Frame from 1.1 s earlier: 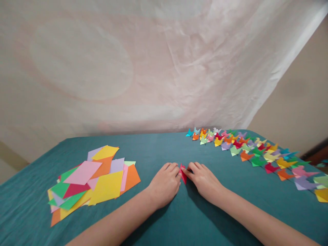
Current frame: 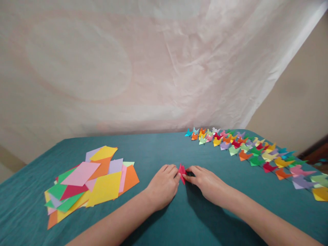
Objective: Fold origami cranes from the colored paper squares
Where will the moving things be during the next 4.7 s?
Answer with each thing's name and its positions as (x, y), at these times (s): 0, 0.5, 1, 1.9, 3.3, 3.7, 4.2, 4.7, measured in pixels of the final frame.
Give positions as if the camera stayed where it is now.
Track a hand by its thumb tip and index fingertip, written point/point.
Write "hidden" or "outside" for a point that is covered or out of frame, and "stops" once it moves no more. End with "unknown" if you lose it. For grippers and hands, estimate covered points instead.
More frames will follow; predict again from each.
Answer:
left hand: (180, 184)/(181, 178) (180, 182)/(181, 179) (180, 177)/(181, 172) (179, 178)/(182, 170) (180, 177)/(183, 170) (184, 180)/(186, 178) (180, 176)/(182, 177) (180, 180)/(182, 181)
right hand: (193, 180)/(183, 179) (193, 180)/(184, 179) (189, 174)/(188, 173) (186, 178)/(184, 178) (188, 178)/(185, 178) (191, 180)/(185, 180) (189, 179)/(185, 181) (188, 179)/(187, 182)

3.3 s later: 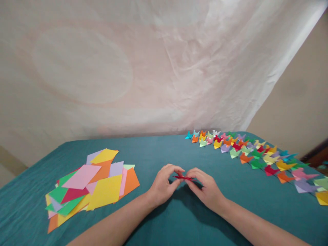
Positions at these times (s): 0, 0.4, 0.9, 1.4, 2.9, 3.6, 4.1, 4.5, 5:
left hand: (181, 180)/(184, 173) (184, 183)/(187, 181) (181, 179)/(182, 180) (181, 183)/(183, 184) (182, 186)/(185, 182) (182, 187)/(186, 183) (182, 188)/(187, 183) (183, 187)/(186, 183) (183, 188)/(184, 183)
right hand: (189, 181)/(186, 181) (192, 183)/(185, 183) (189, 182)/(186, 184) (189, 182)/(187, 185) (187, 178)/(190, 182) (188, 178)/(190, 182) (194, 185)/(185, 184) (191, 187)/(187, 185) (194, 188)/(190, 188)

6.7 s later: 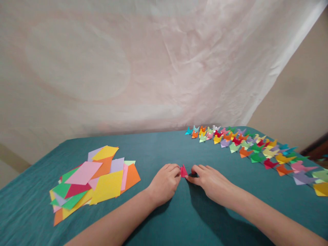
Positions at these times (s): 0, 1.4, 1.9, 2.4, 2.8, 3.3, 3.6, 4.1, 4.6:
red origami crane: (183, 172) (184, 173) (184, 175) (184, 175) (183, 176) (184, 176) (184, 176) (183, 176) (182, 178)
left hand: (181, 180)/(182, 180) (180, 174)/(182, 173) (180, 177)/(183, 177) (180, 177)/(182, 177) (180, 178)/(183, 173) (180, 180)/(184, 171) (180, 179)/(183, 174) (182, 178)/(184, 177) (184, 177)/(184, 181)
right hand: (198, 180)/(186, 180) (189, 176)/(184, 166) (186, 177)/(184, 177) (185, 178)/(184, 178) (184, 178)/(182, 178) (183, 186)/(181, 177) (183, 190)/(180, 172) (188, 175)/(186, 176) (187, 174)/(186, 177)

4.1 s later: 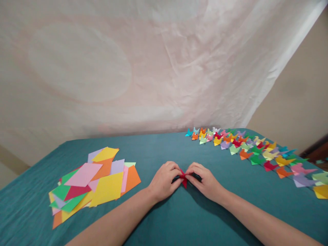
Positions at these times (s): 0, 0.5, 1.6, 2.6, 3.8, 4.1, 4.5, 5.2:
left hand: (183, 180)/(185, 179) (185, 179)/(185, 183) (183, 176)/(183, 181) (183, 173)/(181, 177) (182, 173)/(182, 176) (182, 172)/(181, 175) (182, 173)/(182, 176) (183, 177)/(183, 178)

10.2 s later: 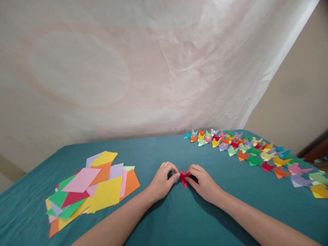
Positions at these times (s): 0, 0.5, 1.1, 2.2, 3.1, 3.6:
left hand: (180, 175)/(179, 176) (180, 177)/(179, 176) (181, 179)/(182, 178) (180, 181)/(182, 174) (180, 183)/(182, 166) (181, 184)/(180, 164)
right hand: (186, 177)/(186, 181) (186, 177)/(186, 181) (186, 179)/(185, 181) (185, 186)/(182, 166) (185, 185)/(182, 162) (185, 187)/(183, 162)

